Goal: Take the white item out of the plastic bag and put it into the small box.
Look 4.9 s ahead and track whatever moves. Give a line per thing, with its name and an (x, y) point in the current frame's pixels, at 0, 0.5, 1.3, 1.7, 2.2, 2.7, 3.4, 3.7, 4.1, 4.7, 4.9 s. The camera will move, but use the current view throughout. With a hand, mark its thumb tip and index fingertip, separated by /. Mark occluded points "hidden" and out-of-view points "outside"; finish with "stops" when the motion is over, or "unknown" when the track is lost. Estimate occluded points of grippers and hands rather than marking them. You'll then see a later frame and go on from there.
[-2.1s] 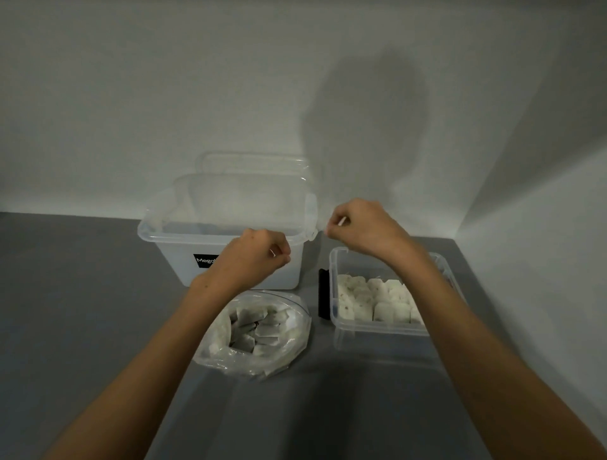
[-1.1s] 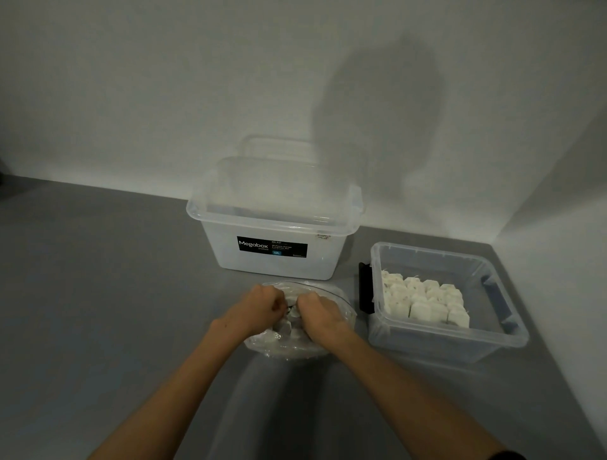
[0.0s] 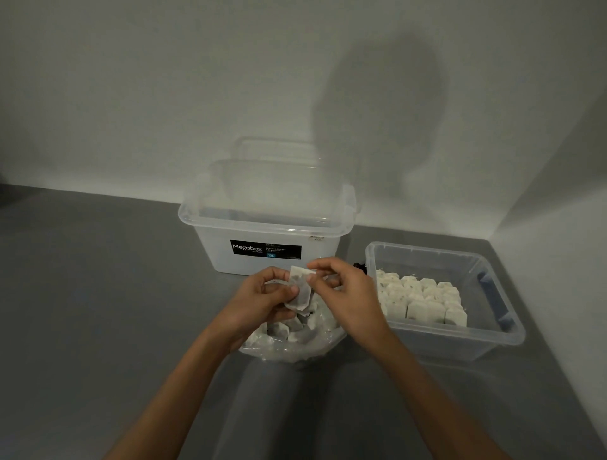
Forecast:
white tea bag: (298, 296) (297, 278) (300, 259) (323, 257) (334, 263) (388, 268) (459, 285) (422, 294) hidden hidden hidden
white tea bag: (303, 279) (314, 270) (335, 248) (338, 241) (351, 243) (417, 251) (491, 266) (463, 288) hidden hidden hidden
left hand: (298, 289)/(298, 283) (306, 290)/(303, 269) (300, 272)/(303, 266) (327, 272)/(323, 262) (340, 250)/(336, 249) (385, 252)/(396, 255) (469, 275)/(464, 269) (429, 281)/(431, 273) (407, 307)/(405, 304) (399, 292)/(397, 292) (404, 290)/(403, 286)
right hand: (310, 275)/(308, 264) (331, 274)/(326, 274) (338, 250)/(328, 243) (328, 256)/(326, 248) (347, 258)/(341, 248) (415, 259)/(416, 249) (500, 248)/(495, 246) (470, 267)/(463, 270) (437, 305)/(428, 306) (424, 302)/(418, 299) (428, 294)/(423, 297)

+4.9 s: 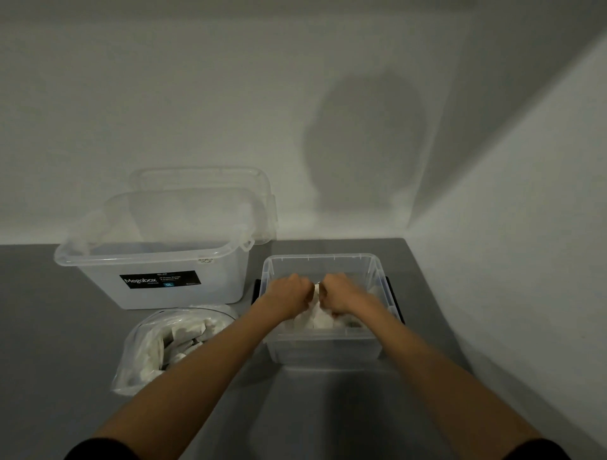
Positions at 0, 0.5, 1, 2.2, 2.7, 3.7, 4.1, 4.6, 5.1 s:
white tea bag: hidden hidden hidden (148, 334) (132, 327) (192, 258) (249, 261) (286, 273) (333, 295)
white tea bag: hidden hidden hidden hidden hidden (215, 264) (258, 274) (328, 278) (360, 284)
left hand: (307, 299)/(308, 295) (246, 273)/(250, 269) (146, 348)/(158, 350) (139, 333)/(135, 344) (129, 321)/(123, 340) (200, 269)/(203, 274) (255, 275)/(259, 272) (291, 275)/(292, 244) (334, 290)/(338, 283)
right hand: (329, 299)/(326, 303) (270, 249)/(270, 251) (180, 347)/(177, 354) (194, 344)/(196, 342) (192, 340)/(190, 342) (214, 279)/(220, 276) (254, 260)/(250, 256) (327, 258)/(321, 259) (369, 261)/(360, 268)

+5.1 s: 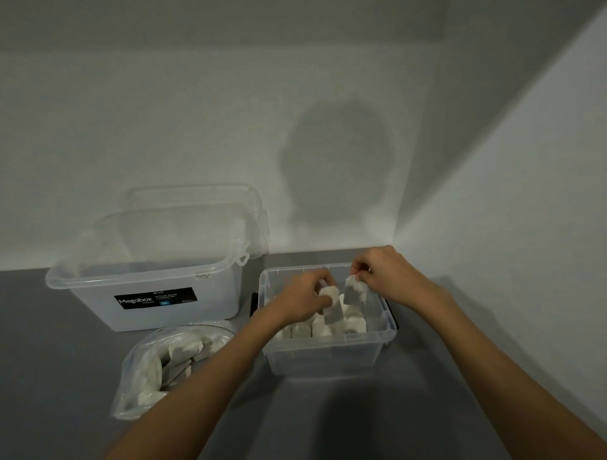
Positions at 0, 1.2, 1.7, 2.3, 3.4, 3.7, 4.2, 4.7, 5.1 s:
white tea bag: hidden hidden hidden hidden hidden hidden hidden (145, 339) (133, 341)
left hand: (330, 298)/(334, 291) (331, 303)/(329, 306) (318, 298)/(319, 300) (263, 278)/(269, 275) (143, 345)/(142, 335) (146, 351)/(150, 353) (148, 358)/(163, 324) (151, 337)/(154, 325) (128, 337)/(134, 336)
right hand: (362, 269)/(354, 275) (353, 296)/(351, 305) (354, 310)/(345, 307) (298, 251)/(299, 257) (168, 335)/(168, 341) (190, 356)/(189, 357) (200, 344)/(200, 343) (159, 326)/(154, 328) (175, 364)/(166, 360)

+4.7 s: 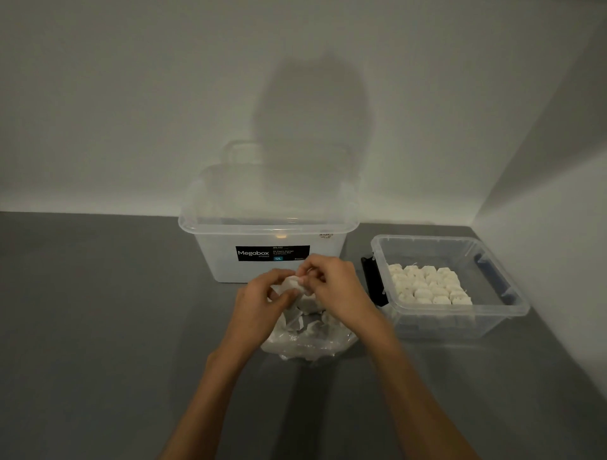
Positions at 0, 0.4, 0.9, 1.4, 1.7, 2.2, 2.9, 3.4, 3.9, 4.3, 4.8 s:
white tea bag: (292, 289) (274, 290) (267, 288) (276, 286) (298, 281) (324, 277) (457, 255) hidden hidden hidden hidden
white tea bag: hidden hidden hidden (306, 285) (314, 275) (347, 266) (481, 243) (484, 261) (469, 289) hidden hidden
left hand: (297, 288)/(301, 276) (270, 286)/(275, 286) (261, 283)/(266, 283) (272, 275)/(270, 287) (302, 278)/(297, 283) (331, 280)/(325, 282) (456, 245)/(448, 246) (448, 300)/(443, 296) (439, 302)/(437, 289) (438, 274)/(439, 268) (432, 256)/(433, 253)
right hand: (303, 278)/(299, 279) (298, 317)/(285, 312) (290, 309)/(287, 316) (314, 284)/(308, 283) (319, 275)/(313, 275) (355, 254)/(353, 251) (497, 228)/(485, 231) (497, 244)/(483, 247) (479, 278)/(469, 281) (464, 291)/(451, 286) (469, 260)/(460, 255)

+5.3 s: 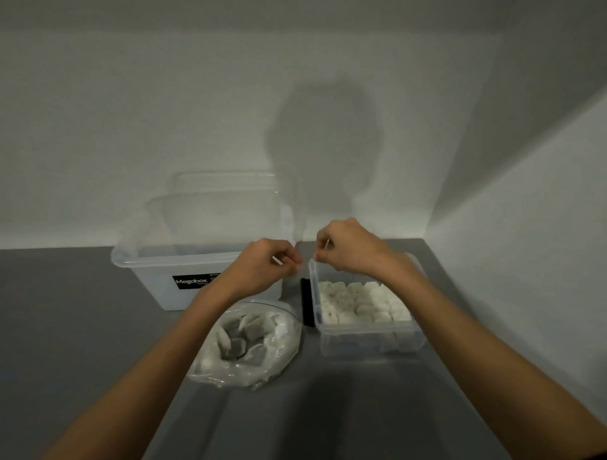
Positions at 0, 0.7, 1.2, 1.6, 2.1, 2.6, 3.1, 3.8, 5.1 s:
white tea bag: hidden hidden (229, 327) (231, 318) (231, 295) (207, 314) (208, 311) (233, 296) (353, 287)
white tea bag: hidden hidden hidden hidden hidden hidden hidden (245, 307) (372, 251)
left hand: (296, 266)/(300, 262) (215, 330)/(226, 329) (212, 323)/(219, 320) (225, 308)/(227, 299) (228, 297)/(226, 293) (207, 299)/(212, 298) (200, 300)/(201, 290) (240, 318)/(241, 287) (352, 275)/(342, 275)
right hand: (315, 252)/(320, 254) (235, 343)/(233, 341) (247, 331)/(238, 332) (242, 323)/(233, 322) (230, 294)/(227, 285) (246, 333)/(236, 338) (239, 346)/(242, 332) (251, 296)/(256, 304) (378, 240)/(372, 241)

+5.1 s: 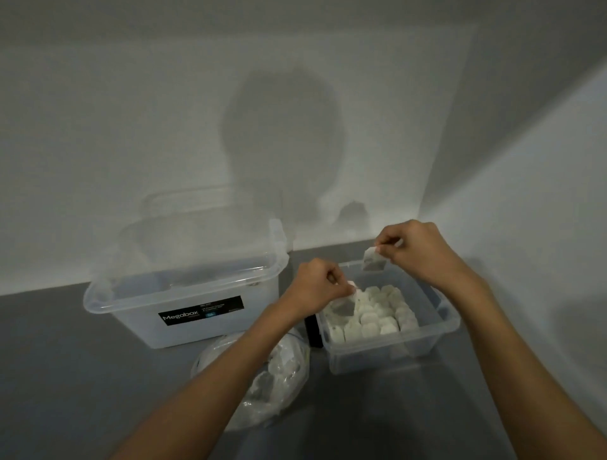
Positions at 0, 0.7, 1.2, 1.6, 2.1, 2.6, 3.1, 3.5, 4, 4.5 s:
white tea bag: (374, 260) (389, 311) hidden hidden hidden hidden hidden hidden hidden hidden
white tea bag: hidden hidden hidden hidden hidden hidden (258, 362) (238, 357) (220, 374) (212, 379)
left hand: (356, 287)/(344, 288) (351, 323)/(351, 314) (362, 306)/(358, 298) (352, 293)/(350, 293) (235, 358)/(247, 361) (271, 390)/(264, 382) (250, 376)/(248, 373) (235, 365)/(235, 352) (215, 361)/(217, 361) (200, 364)/(200, 360)
right hand: (378, 247)/(373, 250) (392, 295)/(385, 297) (374, 320)/(371, 317) (373, 297)/(371, 300) (260, 317)/(259, 317) (264, 366)/(261, 355) (281, 349)/(264, 352) (240, 348)/(238, 342) (243, 358)/(236, 363) (256, 378)/(251, 380)

